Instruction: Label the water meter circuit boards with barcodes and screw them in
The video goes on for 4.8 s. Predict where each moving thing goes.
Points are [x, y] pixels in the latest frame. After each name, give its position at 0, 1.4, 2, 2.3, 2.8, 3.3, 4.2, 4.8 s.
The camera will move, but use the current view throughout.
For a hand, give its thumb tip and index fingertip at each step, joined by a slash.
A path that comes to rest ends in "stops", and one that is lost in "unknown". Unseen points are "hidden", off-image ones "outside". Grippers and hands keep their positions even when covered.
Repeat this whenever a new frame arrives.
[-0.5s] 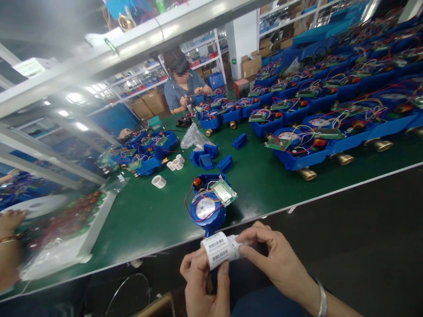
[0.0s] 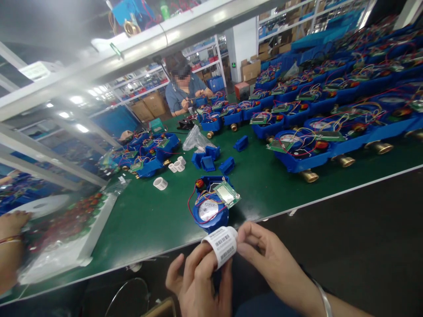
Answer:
white barcode label roll: [222, 246] [176, 181] stops
white barcode sticker: hidden hidden [164, 181] [159, 177] [184, 153] [200, 192] stops
green circuit board with LCD: [226, 194] [226, 194] [192, 189] [193, 191] [210, 180] [213, 179] stops
left hand: [222, 256]/[220, 252] [224, 196]/[221, 190] [185, 188]/[165, 184] [181, 188]/[162, 180] [196, 175]/[187, 156] [189, 213]/[191, 198] stops
right hand: [235, 244]/[239, 250] [267, 194]/[255, 189] [203, 195]/[195, 172] [198, 192]/[195, 179] [208, 184]/[209, 186] [212, 185]/[214, 187] stops

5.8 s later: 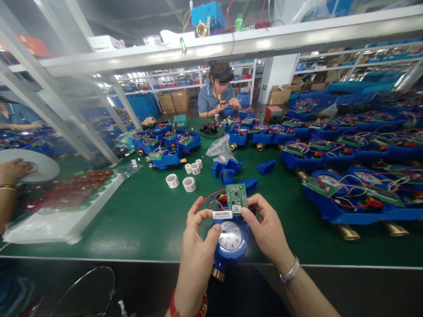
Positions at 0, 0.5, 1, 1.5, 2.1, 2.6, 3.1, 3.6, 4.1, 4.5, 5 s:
white barcode sticker: [223, 214] [223, 215] [223, 216] [223, 216] [222, 215] [222, 215] [204, 216] [191, 199] [191, 177] [192, 232] [220, 244]
blue water meter body: [231, 232] [231, 232] [231, 232] [231, 232] [231, 232] [231, 232] [231, 232] [227, 223] [225, 219] [221, 222] [222, 239]
green circuit board with LCD: [237, 198] [237, 198] [236, 198] [236, 198] [236, 198] [237, 198] [237, 198] [242, 206] [209, 229] [201, 225] [201, 231]
left hand: [217, 223]/[216, 218] [215, 226]/[217, 219] [220, 220]/[218, 219] [222, 220]/[218, 218] [222, 221]/[218, 218] [222, 221]/[218, 218] [225, 236]/[204, 225] [223, 244]/[194, 209] [200, 208]/[183, 189] [203, 262]/[203, 264] [213, 251]/[212, 247]
right hand: [242, 207]/[242, 209] [242, 207]/[243, 210] [241, 207]/[243, 211] [241, 207]/[242, 211] [241, 208]/[243, 211] [242, 207]/[243, 210] [243, 204]/[243, 206] [250, 203]/[237, 195] [244, 241]/[234, 203] [230, 237]/[227, 215] [237, 232]/[224, 217]

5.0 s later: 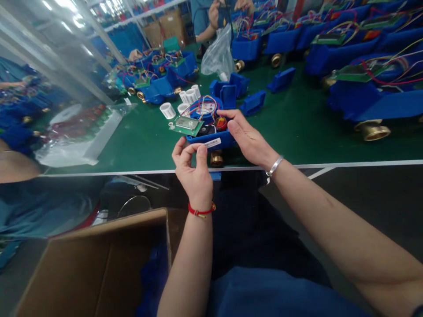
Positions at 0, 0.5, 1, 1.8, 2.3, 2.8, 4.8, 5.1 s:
blue water meter body: [210, 129] [209, 130] [209, 130] [205, 127] [203, 127] [201, 122] [189, 100] [219, 109]
green circuit board with LCD: [188, 125] [187, 126] [187, 126] [186, 126] [186, 126] [185, 124] hidden [203, 111]
blue plastic board holder: [253, 102] [253, 102] [253, 102] [253, 102] [253, 102] [253, 102] [253, 102] [235, 93]
left hand: [204, 147]/[204, 147] [205, 143]/[205, 142] [204, 143]/[204, 142] [204, 142]/[204, 142] [202, 142]/[203, 142] [205, 138]/[203, 142] unknown
right hand: [228, 122]/[216, 114] [230, 121]/[217, 114] [229, 121]/[216, 115] [220, 141]/[215, 115] [218, 141]/[215, 115] [217, 140]/[214, 115] [175, 110]/[178, 114] [229, 92]/[227, 85]

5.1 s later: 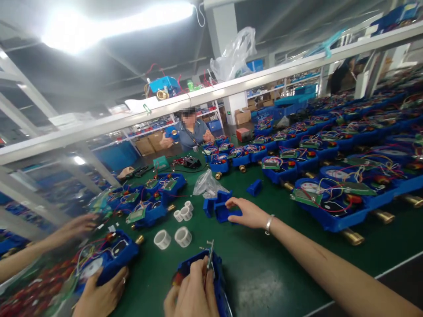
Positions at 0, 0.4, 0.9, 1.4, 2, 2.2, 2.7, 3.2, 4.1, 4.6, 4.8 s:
green circuit board with LCD: [211, 255] [213, 236] [220, 234] [246, 241] [253, 248] [253, 248] [258, 252] [254, 245] [240, 252] [244, 248] [245, 244]
blue plastic board holder: [228, 211] [266, 219] [292, 243] [292, 243] [292, 243] [292, 243] [269, 243] [257, 243] [238, 244] [241, 239] [242, 236]
left hand: [203, 286]/[207, 263] [214, 247]/[210, 242] [231, 246]/[225, 238] [241, 252]/[246, 256] [250, 264]/[260, 272] [249, 263]/[257, 270] [247, 268]/[258, 258] [245, 266]/[251, 251] [239, 284]/[246, 262] [243, 282]/[255, 260] [236, 282]/[247, 255]
right hand: [226, 220]/[221, 210] [263, 212]/[259, 208] [275, 312]/[259, 262] [261, 252]/[248, 231] [261, 226]/[237, 231] [294, 245]/[281, 209] [269, 259]/[263, 223] [266, 229]/[262, 238] [247, 258]/[235, 249] [253, 258]/[237, 245] [249, 244]/[236, 240]

